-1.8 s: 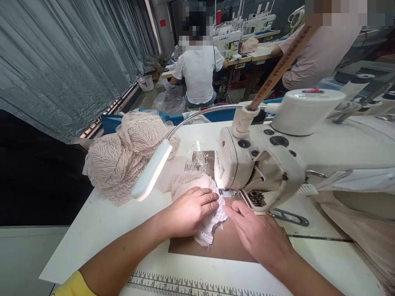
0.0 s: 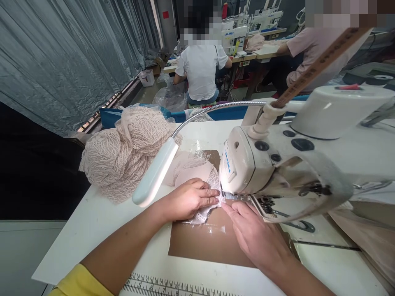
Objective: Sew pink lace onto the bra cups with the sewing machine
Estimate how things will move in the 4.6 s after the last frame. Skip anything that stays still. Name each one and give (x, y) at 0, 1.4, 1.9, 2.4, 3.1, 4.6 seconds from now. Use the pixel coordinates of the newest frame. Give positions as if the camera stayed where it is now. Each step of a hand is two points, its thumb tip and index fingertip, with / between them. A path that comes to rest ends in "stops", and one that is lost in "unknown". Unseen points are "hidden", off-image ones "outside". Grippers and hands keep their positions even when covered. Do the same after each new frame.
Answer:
pink bra cup with lace: (197, 187) (195, 187) (201, 222) (207, 221) (205, 215) (204, 232)
left hand: (205, 205)/(221, 203) (209, 207)/(210, 191) (213, 215)/(217, 206) (222, 218)/(225, 202) (219, 213)/(225, 197) (209, 203)/(206, 204)
right hand: (241, 217)/(222, 203) (239, 212)/(224, 199) (236, 216)/(221, 208) (240, 216)/(224, 203) (241, 217)/(224, 203) (278, 230)/(256, 208)

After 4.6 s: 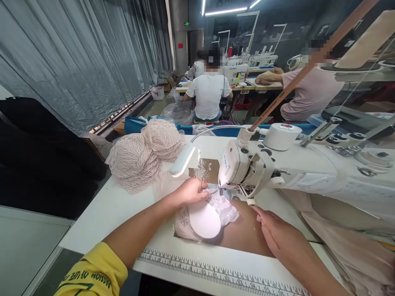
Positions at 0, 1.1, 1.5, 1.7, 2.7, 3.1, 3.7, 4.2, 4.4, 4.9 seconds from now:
pink bra cup with lace: (205, 219) (204, 238) (206, 236) (206, 235) (206, 238) (206, 238) (206, 240) (207, 244) (205, 247) (206, 241)
dark metal thread snips: hidden (241, 213) (245, 220) (232, 218) (231, 217) (230, 216) (236, 217) (238, 218) (237, 218) (234, 219)
left hand: (210, 196)/(207, 198) (219, 212)/(219, 215) (218, 207)/(222, 209) (218, 206)/(222, 208) (218, 208)/(223, 210) (218, 209)/(222, 212) (220, 213)/(221, 219) (223, 225)/(221, 216) (225, 218)/(222, 221) (219, 209)/(222, 210)
right hand: (262, 221)/(247, 205) (229, 210)/(227, 199) (237, 219)/(233, 200) (230, 219)/(228, 203) (230, 219)/(227, 201) (229, 218)/(226, 201) (230, 218)/(227, 201) (227, 215)/(225, 201) (229, 215)/(227, 202) (230, 220)/(228, 205)

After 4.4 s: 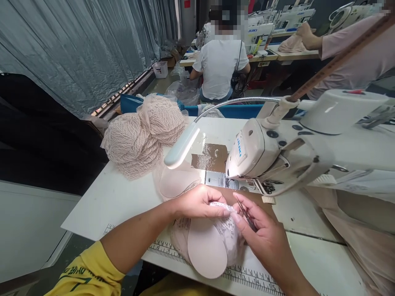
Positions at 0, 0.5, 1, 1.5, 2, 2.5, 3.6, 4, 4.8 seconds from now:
dark metal thread snips: (246, 214) (241, 214) (241, 214) (240, 214) (240, 214) (242, 214) (237, 217) (256, 241) (215, 245)
left hand: (232, 215)/(227, 215) (225, 203)/(228, 204) (226, 205)/(227, 206) (225, 204)/(227, 205) (225, 206)/(226, 207) (227, 206)/(224, 210) (229, 214)/(225, 217) (226, 217)/(224, 213) (225, 198)/(220, 200)
right hand: (236, 210)/(234, 194) (237, 216)/(236, 199) (238, 214)/(237, 198) (238, 214)/(237, 199) (238, 214)/(236, 198) (238, 215)/(235, 199) (238, 214)/(230, 210) (243, 232)/(238, 238) (225, 241)/(219, 246)

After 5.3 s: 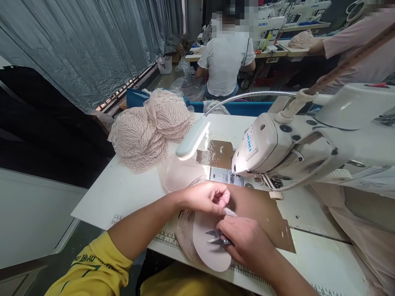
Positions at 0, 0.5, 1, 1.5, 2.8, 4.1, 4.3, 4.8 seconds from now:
dark metal thread snips: (219, 238) (246, 215) (249, 217) (249, 213) (245, 212) (237, 215) (235, 213) (237, 206)
left hand: (230, 218)/(224, 204) (233, 213)/(227, 198) (234, 205)/(232, 196) (236, 218)/(232, 210) (235, 208)/(234, 210) (232, 201)/(226, 205) (231, 199)/(231, 203) (226, 183)/(226, 190)
right hand: (228, 233)/(222, 239) (232, 211)/(231, 205) (239, 212)/(233, 212) (239, 210)/(235, 210) (238, 210)/(234, 209) (236, 220)/(230, 215) (234, 217)/(230, 211) (232, 208)/(230, 206)

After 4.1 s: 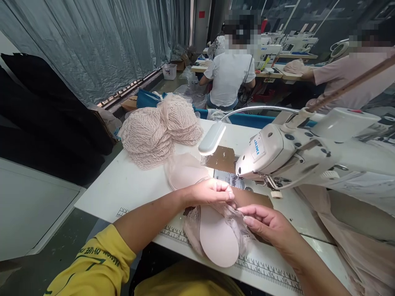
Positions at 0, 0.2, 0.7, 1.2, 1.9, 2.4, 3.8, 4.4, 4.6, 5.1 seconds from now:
dark metal thread snips: (242, 212) (240, 210) (241, 204) (272, 213) (247, 212) (252, 208) (237, 210) stops
left hand: (240, 197)/(232, 202) (238, 196)/(236, 201) (233, 183)/(231, 190) (201, 213)/(192, 214) (227, 215)/(223, 197) (235, 210)/(233, 208) (235, 215)/(230, 216) (231, 213)/(229, 213) (233, 214)/(227, 217) (234, 215)/(223, 219)
right hand: (241, 215)/(234, 213) (240, 212)/(234, 209) (238, 205)/(233, 205) (258, 209)/(255, 217) (237, 214)/(232, 218) (250, 203)/(235, 198) (233, 210)/(227, 200) (239, 211)/(230, 206) (233, 212)/(223, 207) (231, 211)/(222, 207)

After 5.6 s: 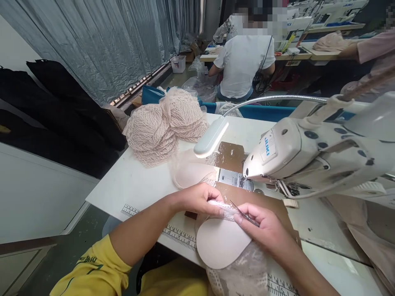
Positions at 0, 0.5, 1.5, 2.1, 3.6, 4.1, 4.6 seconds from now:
pink bra cup with lace: (225, 244) (225, 242) (223, 239) (223, 242) (223, 252) (224, 255) (244, 258)
pink bra cup with lace: (195, 173) (195, 173) (195, 173) (195, 173) (195, 173) (195, 173) (192, 198)
dark metal thread snips: (246, 215) (247, 212) (245, 215) (241, 215) (244, 220) (248, 209) (244, 240)
left hand: (229, 218)/(221, 213) (235, 218)/(235, 216) (235, 215)/(232, 216) (237, 220)/(228, 222) (233, 222)/(230, 222) (229, 225)/(221, 219) (204, 182)/(206, 176)
right hand: (233, 213)/(232, 220) (246, 210)/(236, 206) (239, 216)/(231, 206) (235, 215)/(226, 207) (239, 225)/(227, 209) (245, 211)/(238, 203) (255, 244)/(250, 250)

